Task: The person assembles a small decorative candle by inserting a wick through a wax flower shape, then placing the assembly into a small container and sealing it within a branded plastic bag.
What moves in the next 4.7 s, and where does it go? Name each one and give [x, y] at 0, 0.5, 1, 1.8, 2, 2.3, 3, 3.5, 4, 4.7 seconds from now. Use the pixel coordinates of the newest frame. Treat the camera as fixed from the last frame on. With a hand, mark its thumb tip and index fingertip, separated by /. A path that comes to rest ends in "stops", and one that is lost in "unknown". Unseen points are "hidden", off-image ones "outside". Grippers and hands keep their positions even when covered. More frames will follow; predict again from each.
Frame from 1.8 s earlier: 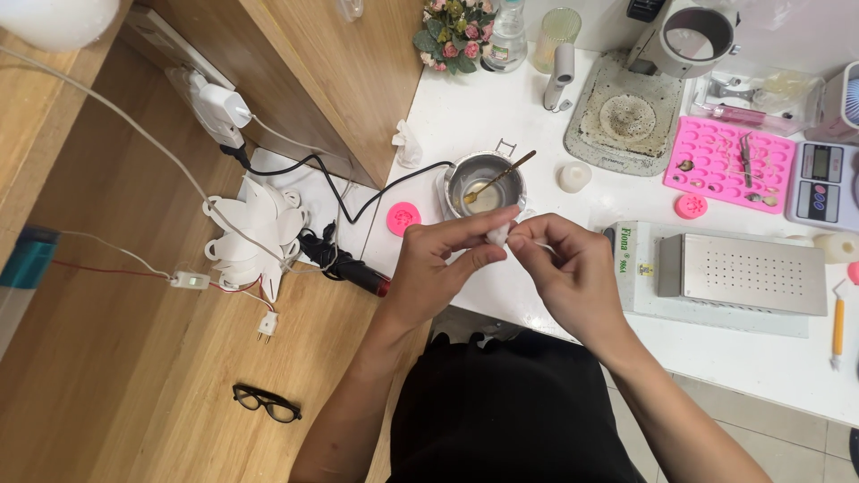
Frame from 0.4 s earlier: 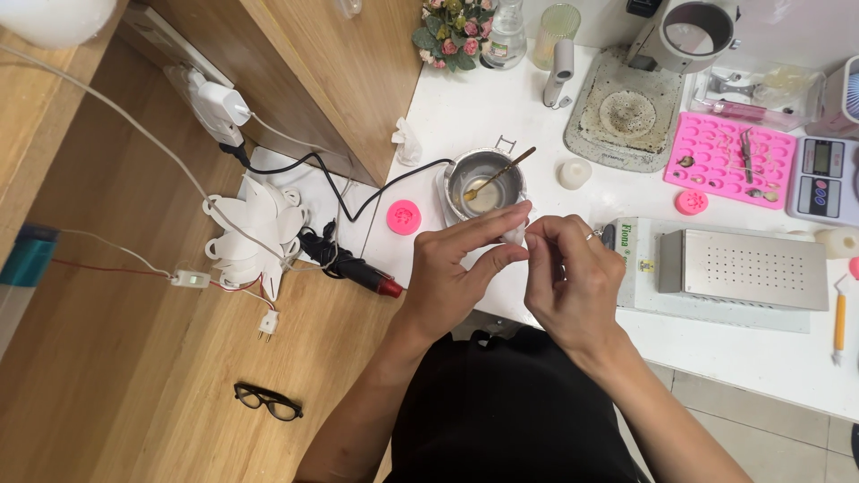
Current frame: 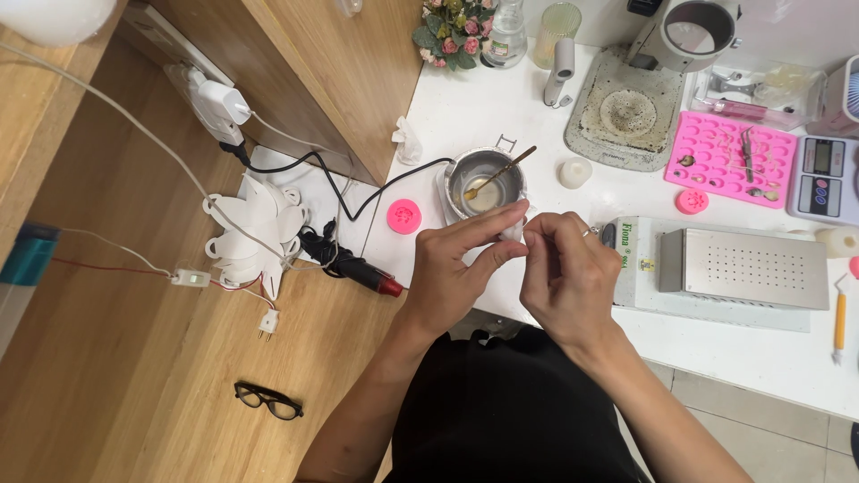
white wax flower: [514, 231] [506, 223] [495, 227] [451, 232] [436, 227] [426, 227] [423, 208] [485, 209] [493, 209] [493, 206]
candle wick with metal tab: hidden [548, 229] [547, 234] hidden hidden hidden [512, 257] [519, 264] stops
wooden-handled awl: hidden hidden hidden hidden hidden hidden [581, 257] [589, 251] [598, 244] [556, 249]
left hand: [522, 248]/[521, 205] [508, 235]/[512, 202] [478, 219]/[507, 207] [486, 224]/[485, 224] [469, 217]/[470, 216] [459, 213]/[460, 212] [435, 218]/[426, 183] [494, 229]/[493, 190] [496, 225]/[494, 190] [493, 223]/[498, 185]
right hand: [534, 229]/[536, 231] [541, 229]/[543, 231] [543, 229]/[541, 229] [513, 240]/[518, 235] [518, 244]/[523, 238] [523, 246]/[527, 239] [536, 268]/[540, 251] [575, 279]/[581, 264] [585, 266]/[608, 238] [575, 259]/[565, 239]

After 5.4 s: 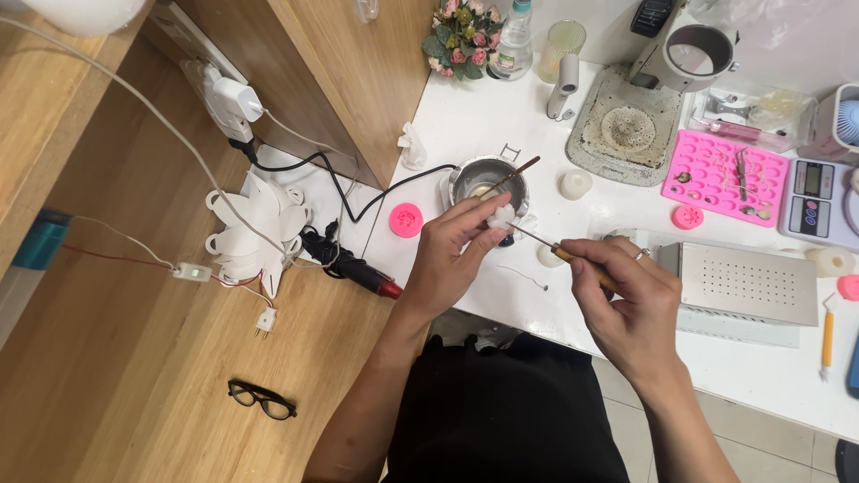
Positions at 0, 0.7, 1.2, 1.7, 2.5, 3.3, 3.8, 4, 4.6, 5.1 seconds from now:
white wax flower: [501, 217] [533, 215] [554, 230] [534, 225] [509, 195] [508, 194] [492, 192] [476, 197] [460, 211] [451, 204]
candle wick with metal tab: [523, 275] [523, 275] [523, 275] [523, 275] [523, 275] [523, 275] [523, 275] [523, 275] [523, 275] [536, 256]
wooden-handled awl: [560, 252] [542, 249] [562, 256] [548, 251] [565, 221] [586, 209] [562, 231] [563, 234] [559, 291] [558, 288]
left hand: [505, 231]/[510, 194] [545, 227]/[550, 196] [565, 245]/[572, 212] [550, 240]/[546, 196] [526, 209]/[517, 172] [516, 203]/[519, 176] [492, 203]/[500, 181] [486, 208]/[483, 184] [473, 225]/[470, 198] [428, 200]/[467, 207]
right hand: [577, 260]/[569, 243] [551, 251]/[539, 236] [563, 254]/[551, 241] [547, 244]/[534, 217] [578, 234]/[573, 223] [584, 223]/[586, 216] [552, 238]/[558, 234] [553, 244]/[557, 238] [558, 297]/[564, 295] [516, 275]/[518, 274]

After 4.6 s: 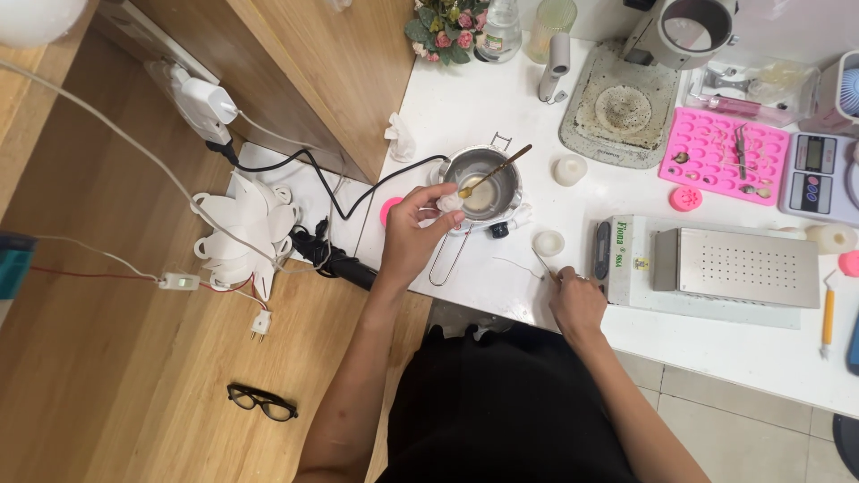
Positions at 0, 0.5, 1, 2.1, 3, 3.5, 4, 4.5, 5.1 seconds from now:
white wax flower: [450, 201] [438, 195] [458, 187] [485, 196] [496, 199] [467, 207] [466, 225] hidden hidden
candle wick with metal tab: [521, 266] [531, 246] [543, 221] [529, 211] [532, 221] [511, 220] [503, 220] [503, 238] [502, 241]
left hand: [464, 216]/[459, 188] [414, 192]/[455, 198] [435, 185]/[461, 176] [468, 205]/[485, 179] [491, 216]/[494, 185] [461, 217]/[476, 180] [501, 225]/[505, 215] [496, 231]/[495, 233] [492, 230]/[488, 232]
right hand: [557, 282]/[563, 280] [515, 262]/[517, 261] [551, 231]/[546, 220] [506, 201]/[512, 199] [510, 210]/[518, 207] [529, 210]/[531, 212] [516, 218]/[508, 233] [514, 230]/[505, 242] [511, 233]/[502, 253]

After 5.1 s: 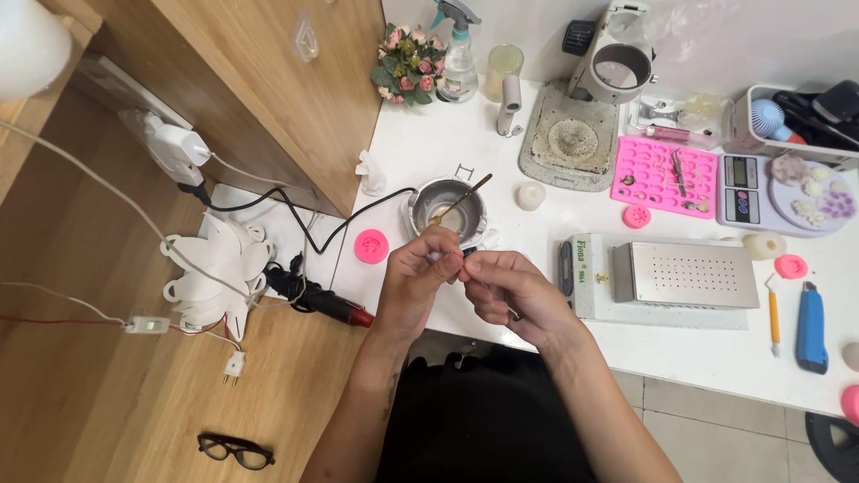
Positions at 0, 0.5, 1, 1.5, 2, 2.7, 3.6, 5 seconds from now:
white wax flower: hidden [433, 262] [428, 260] [426, 256] [426, 244] [433, 240] [456, 217] [435, 205]
candle wick with metal tab: [464, 266] [487, 269] [682, 252] [677, 278] stops
wooden-handled awl: hidden hidden [543, 287] [523, 293] [531, 249] [481, 254] [477, 195] [513, 183]
left hand: [457, 257]/[453, 259] [462, 267]/[458, 252] [436, 278]/[440, 238] [436, 271]/[432, 230] [440, 263]/[437, 217] [443, 251]/[445, 214] [463, 226]/[460, 200] [448, 215]/[444, 189]
right hand: [475, 260]/[468, 278] [492, 272]/[492, 273] [679, 262]/[686, 262] [522, 297]/[527, 285] [540, 258]/[539, 253] [493, 261]/[492, 250] [463, 203]/[465, 198] [526, 182]/[532, 176]

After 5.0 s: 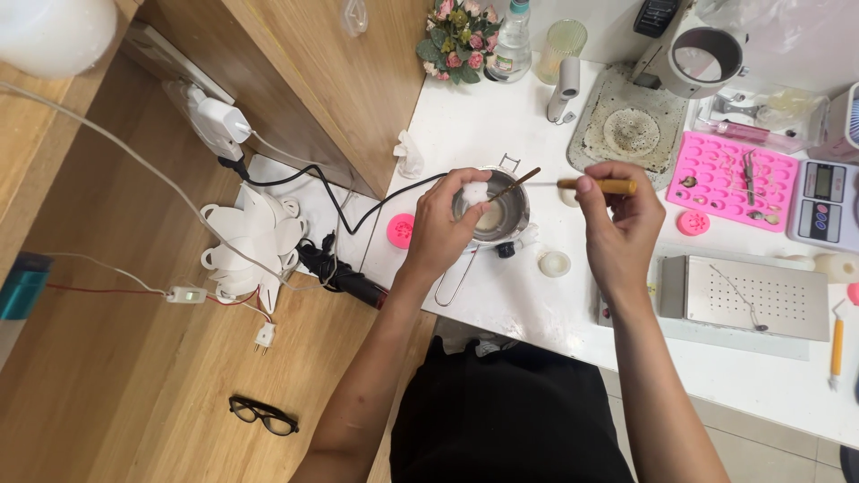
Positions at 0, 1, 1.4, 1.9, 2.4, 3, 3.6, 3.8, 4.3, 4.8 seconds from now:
white wax flower: [474, 193] [464, 183] [463, 193] [469, 215] [485, 221] [496, 218] [503, 223] [503, 224] [506, 224] [510, 225]
candle wick with metal tab: [740, 295] [740, 295] [740, 295] [740, 295] [701, 272] [591, 241] [542, 239] [543, 240] [550, 247] [555, 251]
wooden-handled awl: [574, 184] [543, 212] [571, 287] [539, 278] stops
left hand: [486, 205]/[485, 177] [445, 185]/[467, 178] [445, 202]/[455, 176] [464, 222]/[468, 197] [477, 230]/[485, 205] [476, 211]/[502, 197] [488, 227]/[505, 203] [489, 228]/[504, 203] [495, 233]/[505, 206] [508, 239]/[516, 208]
right hand: [580, 179]/[587, 172] [562, 223]/[557, 207] [556, 275]/[552, 259] [568, 290]/[565, 277] [703, 274]/[704, 269] [585, 243]/[581, 242] [520, 233]/[528, 224] [519, 233]/[528, 224] [525, 236]/[529, 230] [524, 230]/[522, 236]

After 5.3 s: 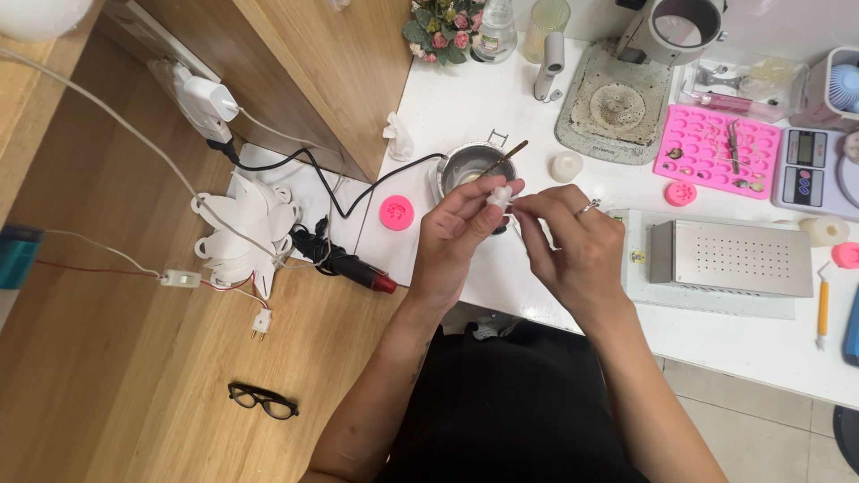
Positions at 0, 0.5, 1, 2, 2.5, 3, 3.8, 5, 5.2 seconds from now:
white wax flower: [501, 197] [508, 205] [501, 205] [497, 210] [507, 216] [503, 212] [510, 216] [513, 229] [518, 231]
candle wick with metal tab: [523, 209] [522, 211] [517, 213] [518, 206] [519, 220] [519, 222] [525, 223] [526, 236] [530, 240]
left hand: [495, 207]/[504, 180] [513, 221]/[521, 187] [497, 214]/[502, 188] [504, 228]/[502, 196] [515, 239]/[514, 204] [512, 234]/[508, 200] [515, 235]/[511, 200] [522, 250]/[516, 218] [531, 252]/[524, 219]
right hand: [522, 209]/[525, 206] [524, 210]/[524, 221] [515, 219]/[519, 204] [517, 234]/[526, 212] [522, 222]/[523, 223] [529, 235]/[533, 214] [524, 229]/[524, 231] [533, 241]/[535, 237] [534, 243]/[535, 234]

